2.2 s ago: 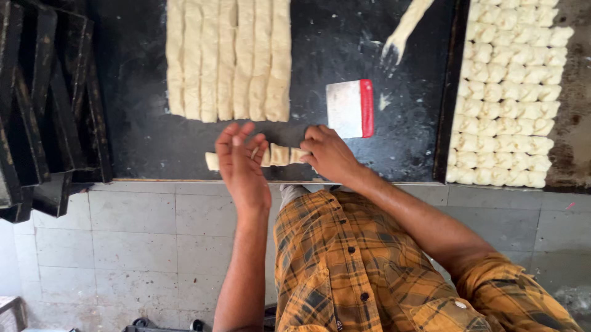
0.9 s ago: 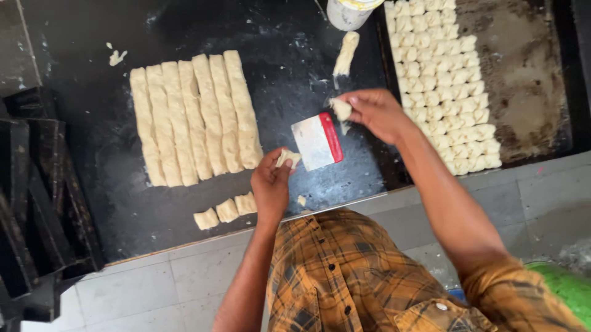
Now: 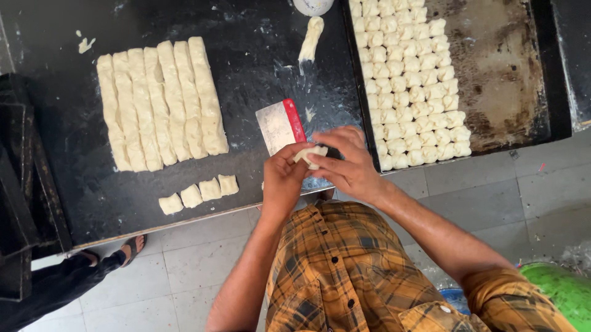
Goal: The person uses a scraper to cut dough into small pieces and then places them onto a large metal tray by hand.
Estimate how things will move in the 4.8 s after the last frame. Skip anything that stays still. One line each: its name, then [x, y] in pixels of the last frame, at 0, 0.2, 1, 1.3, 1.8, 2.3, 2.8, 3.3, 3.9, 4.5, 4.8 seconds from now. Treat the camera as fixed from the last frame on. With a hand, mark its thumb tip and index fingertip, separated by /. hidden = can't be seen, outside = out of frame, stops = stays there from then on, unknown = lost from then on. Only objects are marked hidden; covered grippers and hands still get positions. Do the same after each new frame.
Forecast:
small dough piece: [311, 155] [312, 161] [284, 154] [307, 148] [467, 26] [460, 7] hidden hidden hidden hidden hidden
small dough piece: [228, 184] [228, 184] [228, 184] [228, 184] [228, 184] [228, 184] [246, 176] [276, 162] [285, 142] [318, 142] [313, 141]
left hand: [307, 158]/[312, 144] [305, 166]/[316, 153] [275, 154]/[291, 141] [302, 153]/[316, 139] [362, 113]/[356, 99] [279, 144]/[281, 133] [183, 180]/[183, 171] [273, 164]/[275, 154] [286, 147]/[281, 138] [318, 147]/[313, 122] [308, 141]/[314, 127]
right hand: [315, 174]/[310, 159] [312, 172]/[309, 161] [288, 173]/[281, 153] [310, 146]/[297, 118] [465, 30]/[468, 17] outside [247, 177]/[247, 167] [332, 83]/[325, 82] [341, 85]/[337, 83] [331, 136]/[326, 118] [318, 158]/[311, 138]

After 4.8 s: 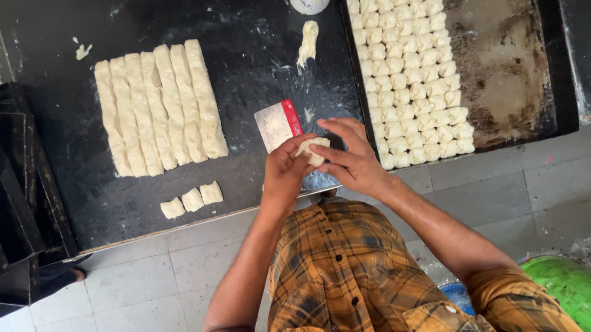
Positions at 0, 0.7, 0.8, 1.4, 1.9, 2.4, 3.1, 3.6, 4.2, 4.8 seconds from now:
small dough piece: [314, 150] [303, 154] [302, 157] [339, 151] [469, 6] outside hidden hidden hidden hidden
small dough piece: [211, 193] [211, 193] [211, 193] [211, 193] [211, 193] [211, 193] [224, 186] [252, 168] [246, 162] [257, 153]
left hand: [308, 151]/[314, 135] [305, 163]/[299, 147] [302, 167]/[299, 143] [338, 157]/[345, 139] [377, 129]/[371, 113] [295, 147]/[299, 138] [205, 196]/[196, 185] [259, 168]/[257, 161] [249, 170]/[250, 154] [250, 153]/[267, 143]
right hand: [320, 169]/[312, 149] [312, 152]/[308, 143] [307, 154]/[299, 147] [363, 137]/[331, 121] [476, 9]/outside outside [233, 187]/[232, 175] [255, 163]/[251, 156] [258, 162]/[245, 149] [262, 176]/[254, 156]

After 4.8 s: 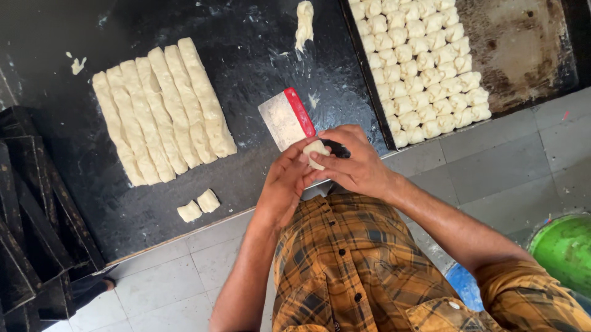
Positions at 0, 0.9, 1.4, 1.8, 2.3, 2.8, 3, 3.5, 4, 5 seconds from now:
small dough piece: [316, 153] outside hidden hidden hidden hidden hidden hidden hidden hidden
small dough piece: [208, 201] [208, 201] [208, 201] [208, 201] [262, 177] [294, 151] [307, 148] [316, 147] [320, 146] [483, 117]
tiny dough scrap: [321, 177] [321, 177] [321, 177] [321, 177] [321, 177] [309, 150] hidden hidden hidden hidden
left hand: [305, 153]/[320, 140] [385, 113]/[374, 99] [310, 147]/[306, 135] [196, 234]/[189, 225] [257, 181]/[255, 171] [292, 156]/[292, 143] [303, 155]/[305, 139] [306, 147]/[315, 136] [323, 153]/[319, 138] [463, 121]/[462, 103]
right hand: [320, 175]/[312, 156] outside unknown

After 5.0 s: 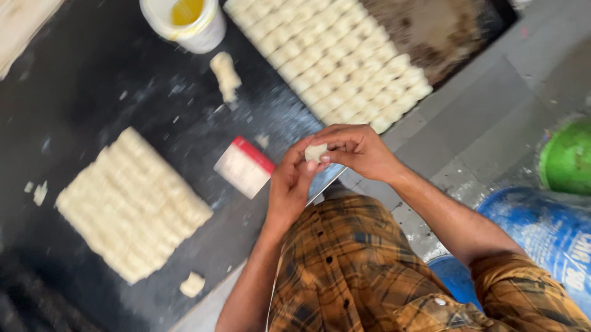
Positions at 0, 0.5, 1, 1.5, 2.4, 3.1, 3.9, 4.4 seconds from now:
small dough piece: [317, 153] [415, 74] [358, 141] stops
small dough piece: [192, 285] [192, 285] [192, 285] [192, 285] [222, 263] [201, 222] [194, 253] [191, 254]
left hand: [309, 157]/[309, 134] [314, 148]/[315, 135] [224, 230]/[230, 215] outside [202, 279]/[205, 269] [183, 241]/[177, 230] [165, 282]/[169, 262] [172, 287]/[162, 275]
right hand: [327, 156]/[315, 140] [415, 78]/[408, 72] [279, 110]/[266, 99] unknown

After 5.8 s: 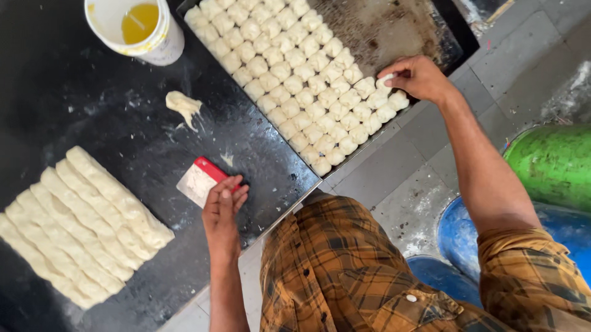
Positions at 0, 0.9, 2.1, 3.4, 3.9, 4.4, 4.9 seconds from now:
long dough strip: [120, 195] [139, 169] outside [137, 280] [147, 275] [147, 271] [151, 257]
left hand: [224, 189]/[233, 178] [103, 312]/[119, 295] outside [182, 282]/[159, 256] [226, 262]/[203, 232] [203, 270]/[194, 249] [109, 306]/[93, 312]
right hand: [388, 83]/[382, 73] [102, 148]/[97, 131] [128, 289]/[113, 268] [197, 225]/[193, 215] [218, 207]/[212, 201] [209, 241]/[198, 206] [174, 293]/[160, 243]

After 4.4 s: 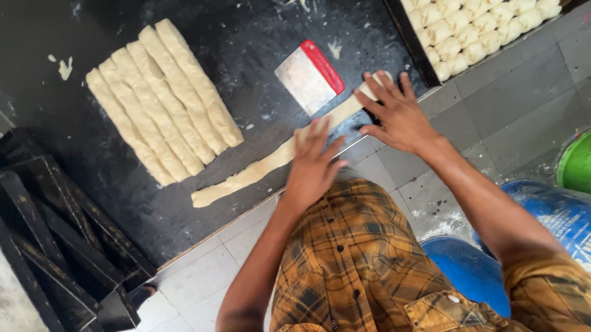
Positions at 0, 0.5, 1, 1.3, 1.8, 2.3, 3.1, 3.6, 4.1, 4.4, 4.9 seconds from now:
metal dough scraper with red handle: [310, 77] [310, 77] [310, 77] [310, 77] [310, 77] [390, 54] [348, 74] [342, 89] [291, 116] [271, 117] [230, 149]
long dough strip: [291, 148] [297, 136] [282, 134] [277, 132] [297, 132] stops
left hand: [342, 166]/[337, 141] [228, 181]/[213, 184] [209, 183]/[204, 177] [206, 187]/[203, 180] [221, 184]/[214, 178] [236, 181]/[235, 177] [228, 175]/[226, 169] [201, 179]/[199, 175] [209, 179]/[199, 172] [222, 177]/[211, 166] [217, 181]/[208, 172]
right hand: [356, 136]/[357, 93] [302, 183]/[302, 127] [263, 225]/[244, 164] [245, 240]/[220, 183] [317, 80]/[355, 45] [395, 67]/[410, 40] [360, 81]/[370, 62] [357, 96]/[366, 75] [314, 119]/[320, 98] [299, 122]/[305, 103] [266, 150]/[271, 133]

